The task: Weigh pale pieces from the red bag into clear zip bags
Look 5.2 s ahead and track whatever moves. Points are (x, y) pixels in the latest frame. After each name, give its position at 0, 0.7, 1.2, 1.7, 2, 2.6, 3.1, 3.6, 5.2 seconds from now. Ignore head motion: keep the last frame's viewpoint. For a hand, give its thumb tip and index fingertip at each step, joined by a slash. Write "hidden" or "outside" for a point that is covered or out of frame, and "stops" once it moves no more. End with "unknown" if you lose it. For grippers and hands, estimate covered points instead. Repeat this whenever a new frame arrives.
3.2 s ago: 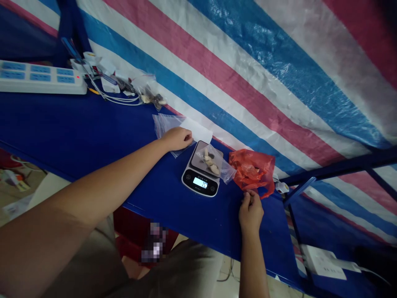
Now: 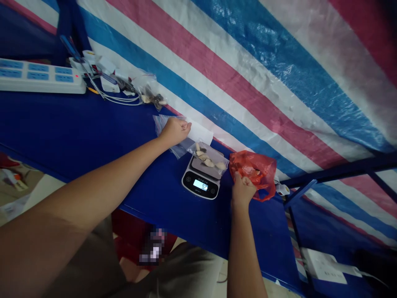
pale piece: (221, 166) (224, 166) (279, 171) (264, 176) hidden hidden hidden hidden hidden
left hand: (191, 125)/(178, 131) (192, 130)/(181, 134) (192, 133)/(186, 133) (190, 132)/(184, 132) (190, 132)/(184, 132) (190, 133)/(185, 132) (207, 153)/(204, 140) (213, 158)/(216, 146) unknown
right hand: (236, 172)/(243, 187) (230, 171)/(229, 172) (280, 169)/(278, 171) (269, 172)/(266, 173) (245, 172)/(246, 164) (263, 173)/(259, 168) (278, 180)/(275, 177) (223, 170)/(219, 163) (249, 173)/(242, 174)

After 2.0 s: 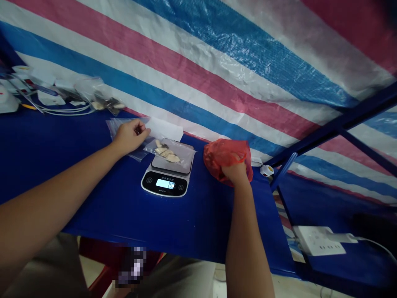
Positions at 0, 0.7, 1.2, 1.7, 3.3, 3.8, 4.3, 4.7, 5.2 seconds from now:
pale piece: hidden hidden hidden hidden (220, 174) (206, 171) (191, 171) hidden hidden
left hand: (150, 132)/(143, 133) (150, 132)/(143, 133) (168, 149)/(164, 136) (170, 153)/(173, 140) unknown
right hand: (221, 161)/(222, 153) (236, 159)/(232, 154) (246, 162)/(243, 159) (185, 163)/(184, 158) (218, 161)/(214, 163) (205, 170)/(206, 170) (192, 167)/(203, 174) (194, 160)/(201, 167) (200, 178)/(204, 176)

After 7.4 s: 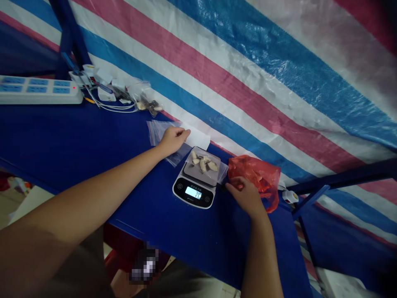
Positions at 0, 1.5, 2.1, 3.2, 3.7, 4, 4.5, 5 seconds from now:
red plastic bag: (255, 177) (250, 178) (251, 178) (251, 178) (260, 181) (255, 183) (257, 185) (259, 188)
left hand: (190, 132)/(183, 142) (189, 132)/(184, 142) (190, 133)/(184, 143) (188, 127)/(182, 138) (255, 184)/(252, 184) (241, 179)/(245, 173) (239, 192)/(247, 177) (244, 187)/(250, 171)
right hand: (226, 187)/(228, 184) (259, 177)/(252, 174) (249, 181)/(250, 180) (253, 180)/(247, 173) (262, 184)/(258, 179) (258, 192)/(254, 186) (256, 182)/(253, 175) (255, 183)/(257, 187)

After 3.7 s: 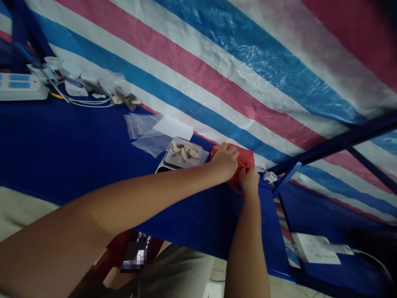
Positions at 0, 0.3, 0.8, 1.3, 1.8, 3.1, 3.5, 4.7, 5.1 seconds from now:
red plastic bag: (239, 164) (234, 166) (235, 167) (236, 169) (238, 170) hidden (231, 171) stops
pale piece: hidden hidden hidden hidden hidden hidden (258, 163) (197, 162) (197, 162)
left hand: (233, 167)/(232, 167) (218, 162)/(223, 157) (216, 174)/(224, 160) (221, 169)/(227, 154) (223, 171)/(230, 157) unknown
right hand: (243, 167)/(240, 163) (240, 175)/(236, 171) (237, 165)/(234, 160) (236, 167)/(237, 171) (244, 173)/(241, 166) unknown

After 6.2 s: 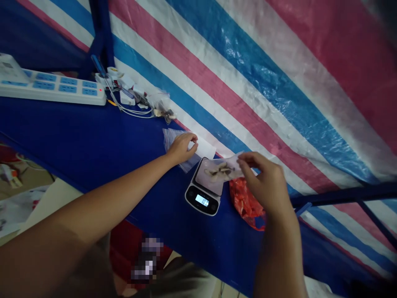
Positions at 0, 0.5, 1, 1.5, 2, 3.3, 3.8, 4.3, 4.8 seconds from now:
clear zip bag with pale pieces: (223, 170) (218, 172) (217, 176) (223, 167) (219, 181) (219, 181) (220, 178) (198, 145) (175, 111)
left hand: (196, 145)/(197, 142) (195, 145)/(197, 143) (195, 145)/(197, 144) (195, 145)/(197, 144) (196, 147)/(197, 147) (201, 145)/(187, 151) (231, 161)/(234, 156) unknown
right hand: (239, 165)/(235, 163) (236, 160)/(237, 160) (236, 160)/(235, 160) (242, 158)/(243, 157) (250, 182)/(246, 192) (243, 181)/(239, 185) (238, 177)/(234, 173) (249, 172)/(245, 171) (240, 178)/(237, 178)

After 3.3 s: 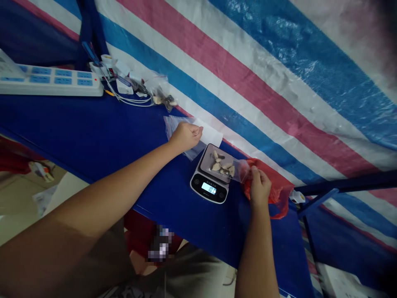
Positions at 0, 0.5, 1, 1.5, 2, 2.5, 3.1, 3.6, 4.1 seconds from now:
clear zip bag with pale pieces: (226, 167) (226, 163) (199, 128) (170, 91) stops
empty clear zip bag: hidden hidden hidden (186, 140) (190, 137) (224, 162) (214, 159) (200, 157) (202, 153)
left hand: (203, 128)/(188, 136) (238, 144)/(242, 138) unknown
right hand: (253, 166)/(249, 171) (246, 160)/(242, 156) (260, 154)/(256, 154) (250, 162)/(246, 163) (251, 162)/(247, 164) (245, 164)/(243, 162) (237, 163)/(233, 178) (228, 173)/(225, 173) (230, 170)/(224, 164)

